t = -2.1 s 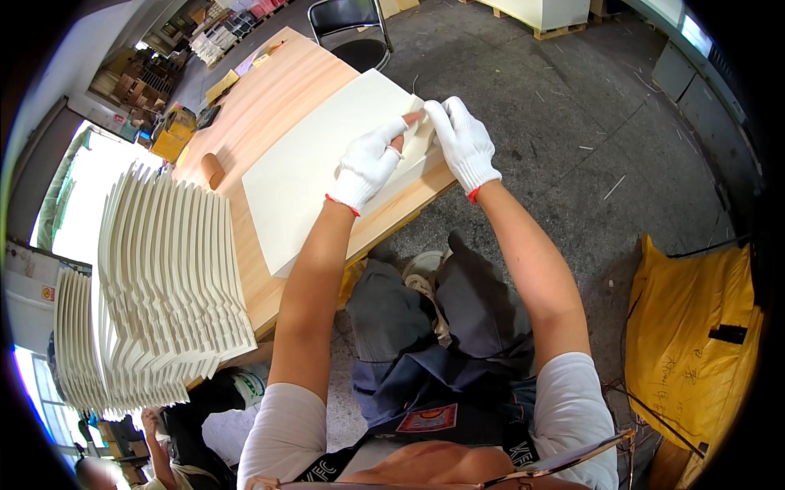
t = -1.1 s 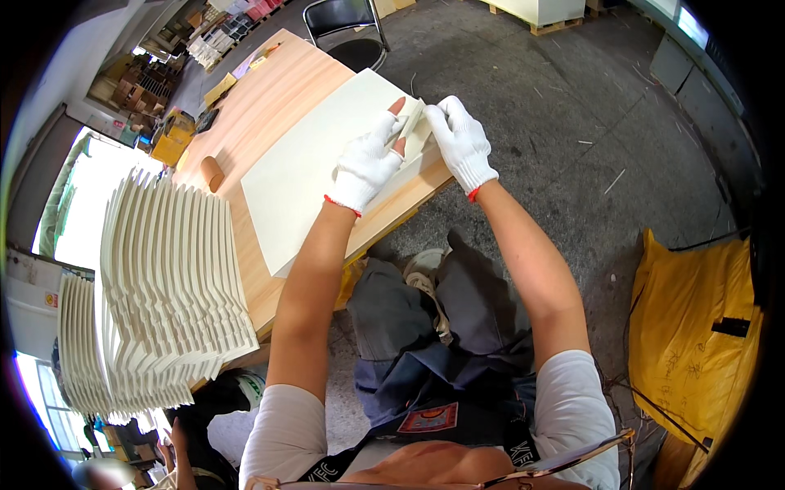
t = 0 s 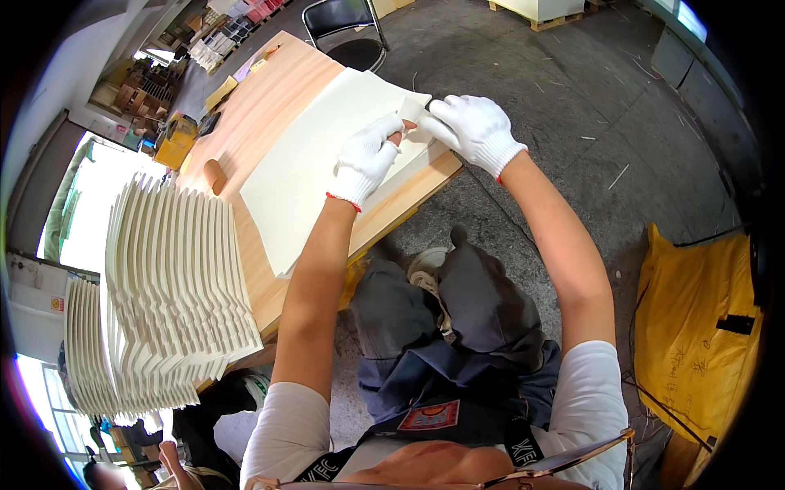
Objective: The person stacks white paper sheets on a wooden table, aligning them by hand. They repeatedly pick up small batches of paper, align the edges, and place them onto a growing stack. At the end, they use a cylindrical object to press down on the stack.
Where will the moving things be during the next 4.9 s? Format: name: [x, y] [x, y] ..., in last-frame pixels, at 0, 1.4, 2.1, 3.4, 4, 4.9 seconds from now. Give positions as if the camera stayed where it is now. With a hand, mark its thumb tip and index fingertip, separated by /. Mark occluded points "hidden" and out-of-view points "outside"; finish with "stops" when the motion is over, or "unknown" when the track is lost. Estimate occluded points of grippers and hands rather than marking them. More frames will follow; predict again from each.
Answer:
left hand: [396, 137]/[408, 127] [410, 145]/[409, 126] [408, 154]/[413, 126] [402, 140]/[403, 118] [407, 146]/[403, 120] [409, 150]/[410, 131]
right hand: [424, 123]/[438, 117] [424, 105]/[430, 117] [425, 106]/[432, 121] [417, 109]/[425, 118] [427, 107]/[430, 115] [428, 113]/[428, 111]

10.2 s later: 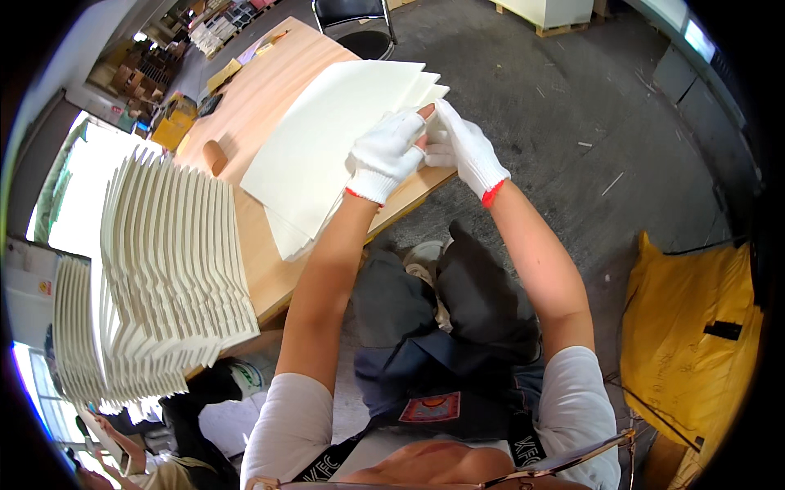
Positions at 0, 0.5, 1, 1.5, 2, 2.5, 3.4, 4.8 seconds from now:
batch of white paper sheets: [334, 145] [329, 148] [383, 204] [381, 205] [48, 258] [87, 278] [89, 295] hidden
batch of white paper sheets: hidden hidden [174, 309] [174, 309] [174, 309] [174, 309] [174, 309] [342, 151]
left hand: [420, 138]/[427, 110] [345, 254]/[343, 247] [303, 281]/[343, 252] [340, 285]/[328, 261] [97, 355]/[89, 340] [92, 316]/[95, 307] [115, 362]/[105, 340] [408, 141]/[417, 128]
right hand: [440, 103]/[427, 118] [360, 161]/[362, 166] [463, 217]/[457, 217] [458, 267]/[452, 238] [101, 199]/[114, 169] [88, 243]/[106, 237] [121, 252]/[131, 249] [430, 104]/[444, 118]

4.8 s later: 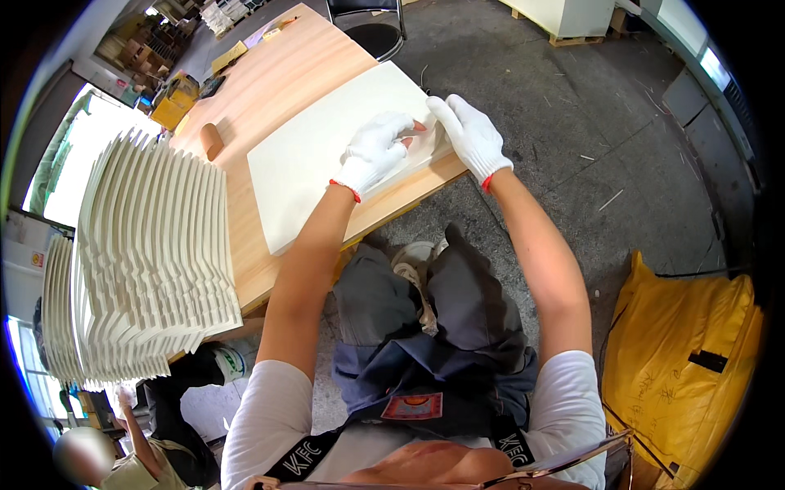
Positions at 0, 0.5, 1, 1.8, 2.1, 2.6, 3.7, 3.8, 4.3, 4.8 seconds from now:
right hand: [433, 105]/[448, 121] [447, 106]/[449, 112] [450, 122]/[443, 104] [448, 121]/[444, 106] [444, 119]/[444, 110] [443, 116]/[446, 112] [446, 109]/[449, 120] [448, 110]/[450, 121] stops

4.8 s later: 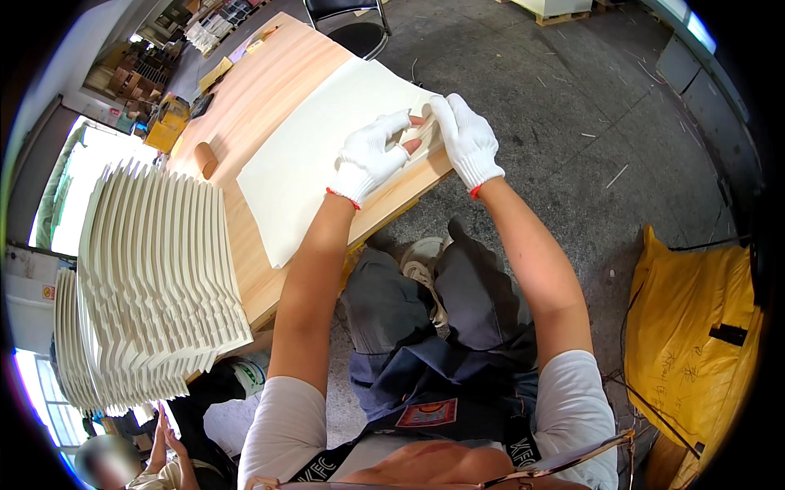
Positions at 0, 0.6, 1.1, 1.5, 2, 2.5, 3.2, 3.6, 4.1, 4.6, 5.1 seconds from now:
right hand: [438, 106]/[440, 109] [435, 106]/[442, 112] [436, 105]/[443, 114] [451, 99]/[453, 105] [435, 135]/[456, 129] [432, 103]/[435, 114] [433, 110]/[439, 112] [433, 109]/[439, 115] stops

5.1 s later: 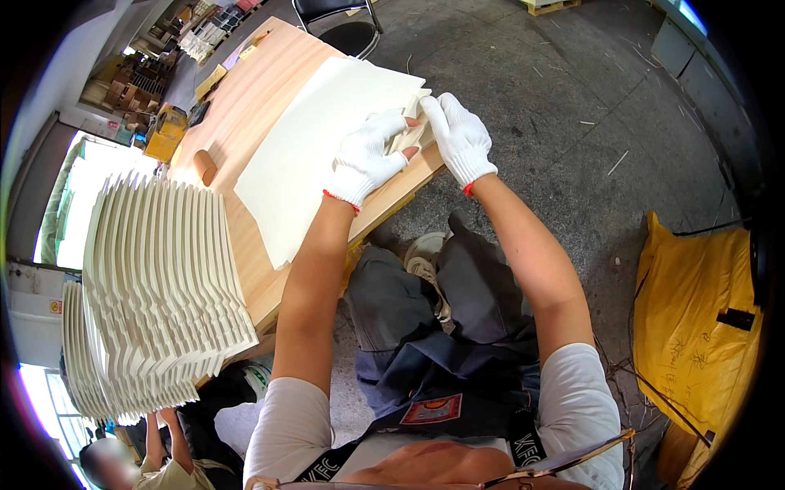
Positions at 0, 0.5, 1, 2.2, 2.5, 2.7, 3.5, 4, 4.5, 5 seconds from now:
left hand: [409, 147]/[415, 122] [400, 151]/[410, 126] [402, 135]/[405, 114] [410, 143]/[410, 124] [406, 138]/[412, 124] [409, 142]/[413, 126] [413, 144]/[417, 125] [409, 147]/[417, 126] [405, 126]/[406, 108] [414, 143]/[411, 122]
right hand: [425, 105]/[434, 113] [431, 124]/[451, 122] [424, 122]/[438, 111] [431, 111]/[429, 108] [429, 112]/[431, 110] unknown

